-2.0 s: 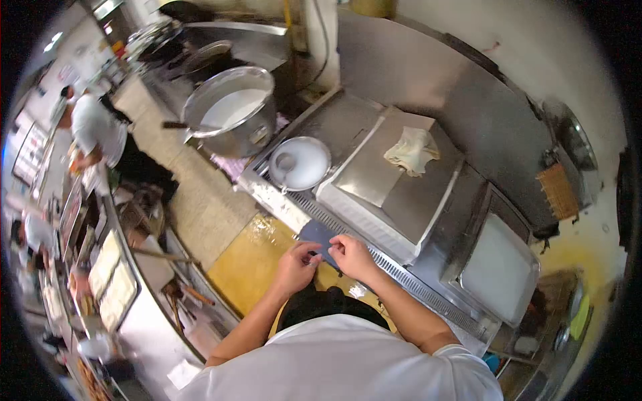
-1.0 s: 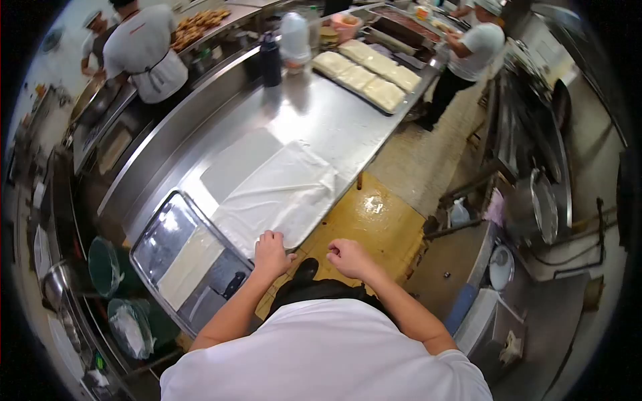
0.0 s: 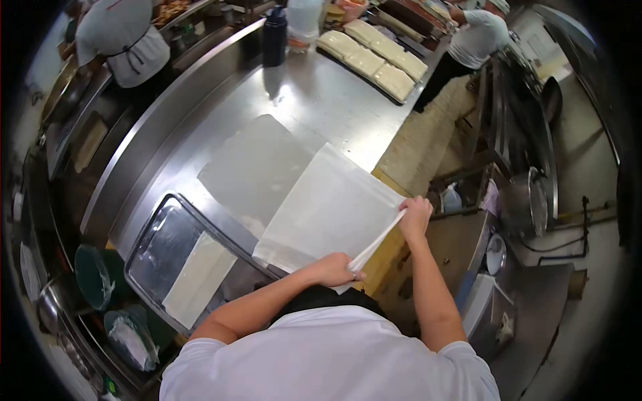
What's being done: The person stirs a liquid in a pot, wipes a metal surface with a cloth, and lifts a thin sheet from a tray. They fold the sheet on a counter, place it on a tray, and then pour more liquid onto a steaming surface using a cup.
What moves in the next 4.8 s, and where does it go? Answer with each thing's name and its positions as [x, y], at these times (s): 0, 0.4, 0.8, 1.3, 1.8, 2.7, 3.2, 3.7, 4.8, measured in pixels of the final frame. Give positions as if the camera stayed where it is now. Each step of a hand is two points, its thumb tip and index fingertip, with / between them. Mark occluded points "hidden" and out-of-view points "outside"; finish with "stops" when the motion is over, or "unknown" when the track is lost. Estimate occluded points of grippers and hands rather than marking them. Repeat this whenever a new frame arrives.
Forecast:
white steaming cloth: [329, 213] [381, 239] [444, 306] outside outside outside outside outside outside
left hand: [364, 276]/[352, 275] [404, 299]/[394, 303] [381, 311]/[381, 305] [448, 377]/[448, 382] outside [428, 398]/[429, 397] outside outside outside
right hand: [405, 208]/[402, 209] [441, 241]/[440, 242] [451, 310]/[450, 309] [437, 378]/[456, 370] outside outside outside outside outside

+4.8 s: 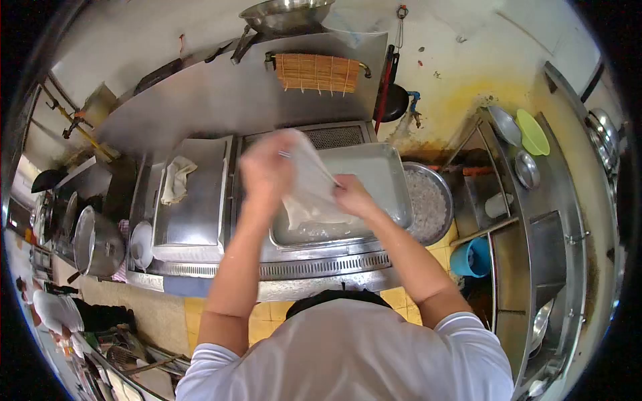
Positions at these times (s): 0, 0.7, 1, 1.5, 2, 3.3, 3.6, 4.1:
white steaming cloth: [311, 187] [317, 197] [302, 184] [302, 192] [334, 218] [306, 201] [328, 217] [312, 214]
left hand: [279, 152]/[286, 138] [265, 157]/[271, 142] [250, 132]/[253, 123] [238, 154]/[240, 142] [316, 207]/[312, 207] [244, 167]/[249, 151] [307, 182]/[311, 172] [291, 184]/[297, 170]
right hand: [337, 192]/[332, 186] [366, 182]/[362, 175] [343, 192]/[341, 187] [356, 196]/[354, 195] [364, 200]/[365, 198] [363, 198]/[359, 192] [329, 191]/[321, 182] [320, 203]/[315, 196]

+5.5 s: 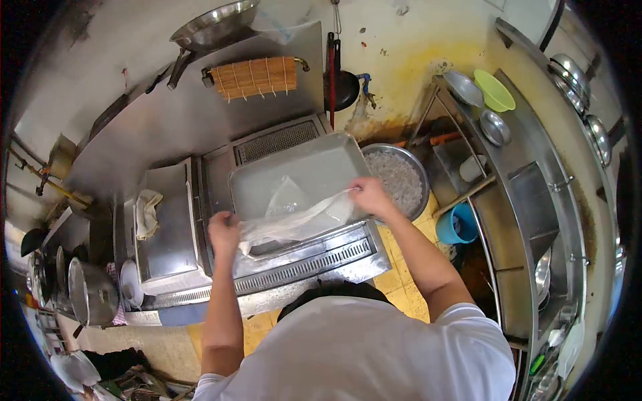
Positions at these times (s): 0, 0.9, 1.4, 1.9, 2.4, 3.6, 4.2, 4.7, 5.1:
white steaming cloth: [296, 216] [287, 217] [291, 222] [298, 223] [302, 223] [274, 217] [289, 220] [280, 209] [269, 209]
left hand: [235, 219]/[230, 214] [226, 196]/[228, 192] [237, 211]/[236, 211] [286, 194]/[283, 189] [273, 205]/[274, 196] [201, 198]/[203, 200] [285, 188]/[283, 179] [230, 164]/[230, 161] [215, 175]/[215, 172]
right hand: [350, 192]/[349, 189] [349, 204]/[344, 197] [344, 200]/[344, 198] [294, 193]/[291, 191] [289, 198]/[281, 193] [335, 193]/[335, 193] [287, 179]/[279, 169] [331, 197]/[325, 194] [313, 192]/[310, 191]

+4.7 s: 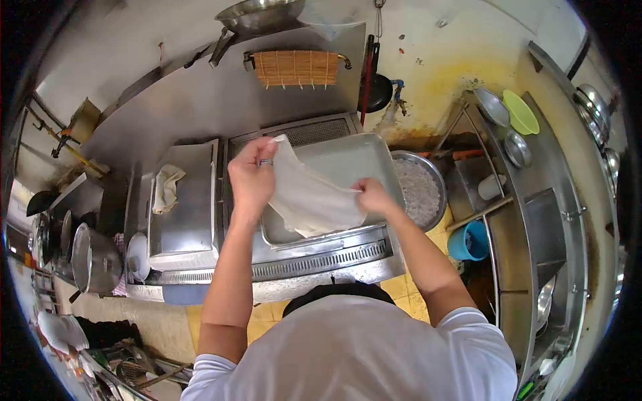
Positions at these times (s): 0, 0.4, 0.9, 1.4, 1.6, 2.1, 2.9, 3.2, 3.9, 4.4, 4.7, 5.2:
white steaming cloth: [311, 198] [299, 198] [325, 218] [312, 192] [323, 205] [318, 215] [315, 207] [295, 203] [337, 187] [291, 181] [322, 198] [316, 180]
left hand: [271, 145]/[272, 143] [253, 155]/[253, 152] [303, 212]/[296, 211] [259, 146]/[259, 142] [298, 158]/[302, 151] [289, 222]/[283, 222] [291, 191]/[296, 182] [245, 179]/[246, 171] [309, 213]/[309, 216] [185, 190]/[177, 197] [240, 186]/[240, 190] [286, 216]/[285, 206]
right hand: [359, 194]/[353, 191] [342, 187]/[339, 186] [357, 210]/[358, 206] [365, 190]/[362, 188] [317, 170]/[310, 164] [358, 208]/[357, 205] [328, 194]/[322, 187] [346, 198]/[342, 196] [367, 124]/[368, 129] [484, 94]/[474, 98] [410, 147]/[407, 155] [358, 201]/[355, 189]

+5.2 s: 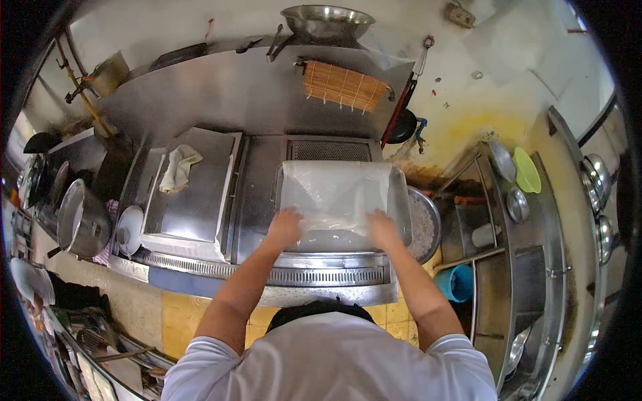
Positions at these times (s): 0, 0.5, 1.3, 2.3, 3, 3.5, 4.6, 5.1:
left hand: [300, 226]/[301, 217] [297, 246]/[300, 241] [269, 323]/[264, 319] outside outside outside outside outside
right hand: [371, 226]/[370, 215] [356, 249]/[356, 248] [313, 246]/[318, 245] outside outside outside unknown

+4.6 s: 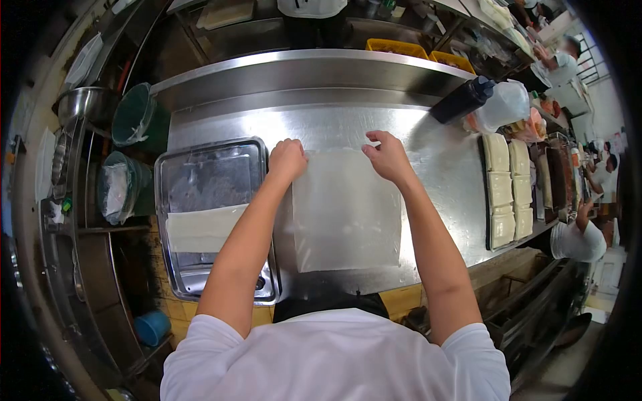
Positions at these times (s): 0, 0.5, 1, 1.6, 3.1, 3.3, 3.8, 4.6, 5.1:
thin translucent rice noodle sheet: [347, 211] [345, 212] [346, 212] [347, 211] [346, 228] stops
left hand: [305, 159]/[298, 156] [311, 158]/[303, 153] [308, 157]/[301, 156] [308, 158]/[302, 157] [292, 226]/[289, 219] [293, 215]/[290, 208] [307, 197]/[302, 190] [306, 199]/[300, 196] [312, 201]/[306, 195]
right hand: [366, 147]/[368, 136] [331, 132]/[333, 122] [336, 159]/[332, 161] [392, 161]/[390, 160] [369, 216]/[386, 194] [319, 220]/[335, 193] [349, 213]/[365, 191] [370, 204]/[362, 199] [402, 201]/[399, 201]

